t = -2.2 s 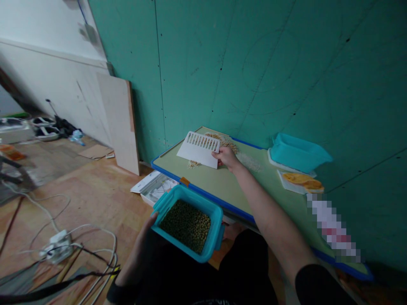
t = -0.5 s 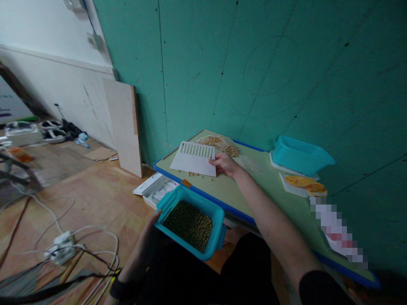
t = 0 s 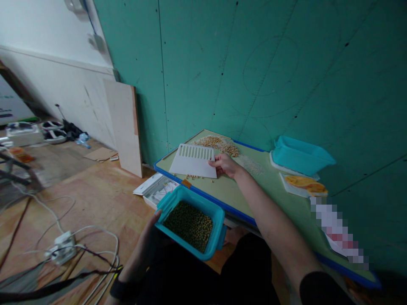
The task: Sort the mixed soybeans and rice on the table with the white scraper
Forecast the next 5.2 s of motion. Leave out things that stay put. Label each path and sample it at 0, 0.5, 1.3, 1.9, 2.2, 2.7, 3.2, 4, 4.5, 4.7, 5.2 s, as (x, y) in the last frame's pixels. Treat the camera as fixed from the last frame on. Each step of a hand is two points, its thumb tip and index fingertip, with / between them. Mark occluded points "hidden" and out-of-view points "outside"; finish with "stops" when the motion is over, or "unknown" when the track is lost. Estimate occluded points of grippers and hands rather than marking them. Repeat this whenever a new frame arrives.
white slotted scraper: (195, 162) (195, 163) (198, 165) (236, 177) (228, 185) (224, 175) (223, 176) (215, 170) (209, 173) (209, 174) (188, 183)
teal tub of soybeans: (190, 223) (190, 223) (190, 218) (199, 221) (199, 221) (188, 217) (189, 217) (184, 214) (184, 215) (184, 215) (188, 220)
left hand: (164, 210)/(171, 207) (163, 209)/(172, 208) (163, 203)/(169, 200) (170, 203)/(178, 199) (171, 202)/(180, 200) (160, 200)/(165, 196) (159, 200)/(166, 197) (154, 199)/(164, 198) (153, 200)/(163, 202) (153, 199)/(164, 201) (158, 204)/(167, 201)
right hand: (206, 164)/(208, 164) (206, 166)/(209, 166) (208, 167)/(213, 167) (245, 186)/(248, 185) (240, 191)/(240, 192) (233, 184)/(235, 183) (232, 184)/(234, 183) (222, 178)/(226, 178) (217, 181)/(221, 180) (218, 181)/(221, 183) (209, 197)/(200, 193)

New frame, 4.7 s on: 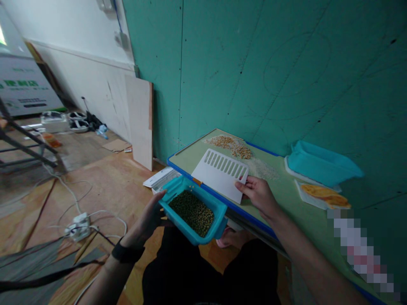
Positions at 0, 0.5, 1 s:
white slotted scraper: (222, 174) (200, 181) (199, 175)
right hand: (231, 182)/(233, 183) (221, 197)/(211, 192) (221, 193)/(215, 188)

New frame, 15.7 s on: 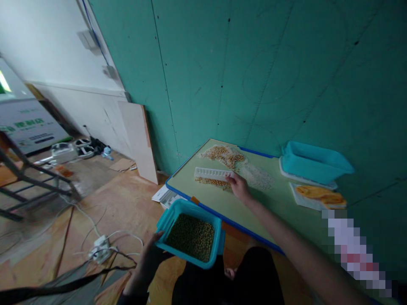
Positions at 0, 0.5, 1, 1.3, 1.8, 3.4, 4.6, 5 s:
white slotted scraper: (214, 175) (217, 170) (203, 180) (203, 181) (204, 181) (205, 201) (258, 198) (246, 213)
teal tub of soybeans: (190, 234) (189, 233) (188, 223) (188, 220) (189, 222) (198, 228) hidden hidden
strip of loose soybeans: (214, 182) (215, 193) stops
left hand: (161, 232)/(164, 233) (161, 233)/(163, 229) (166, 228)/(162, 216) (167, 224)/(161, 213) (166, 224)/(165, 213) (173, 219)/(178, 219) unknown
right hand: (224, 176)/(225, 180) (227, 175)/(226, 176) (216, 184)/(214, 186) (215, 185)/(214, 187) (216, 185)/(215, 188) (222, 206)/(216, 207) (273, 213)/(269, 215) (265, 226)/(255, 222)

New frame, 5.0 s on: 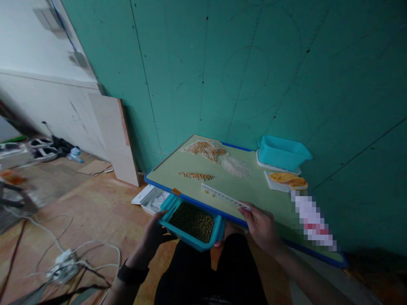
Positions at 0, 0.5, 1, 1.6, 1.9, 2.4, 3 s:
white slotted scraper: (225, 197) (218, 175) (212, 171) (213, 172) (215, 170) (235, 176) (233, 178)
right hand: (242, 207)/(234, 205) (230, 182)/(228, 184) (221, 173)/(223, 175) (223, 173)/(225, 174) (226, 172)/(227, 172) (247, 178)/(246, 179) (244, 180)/(244, 182)

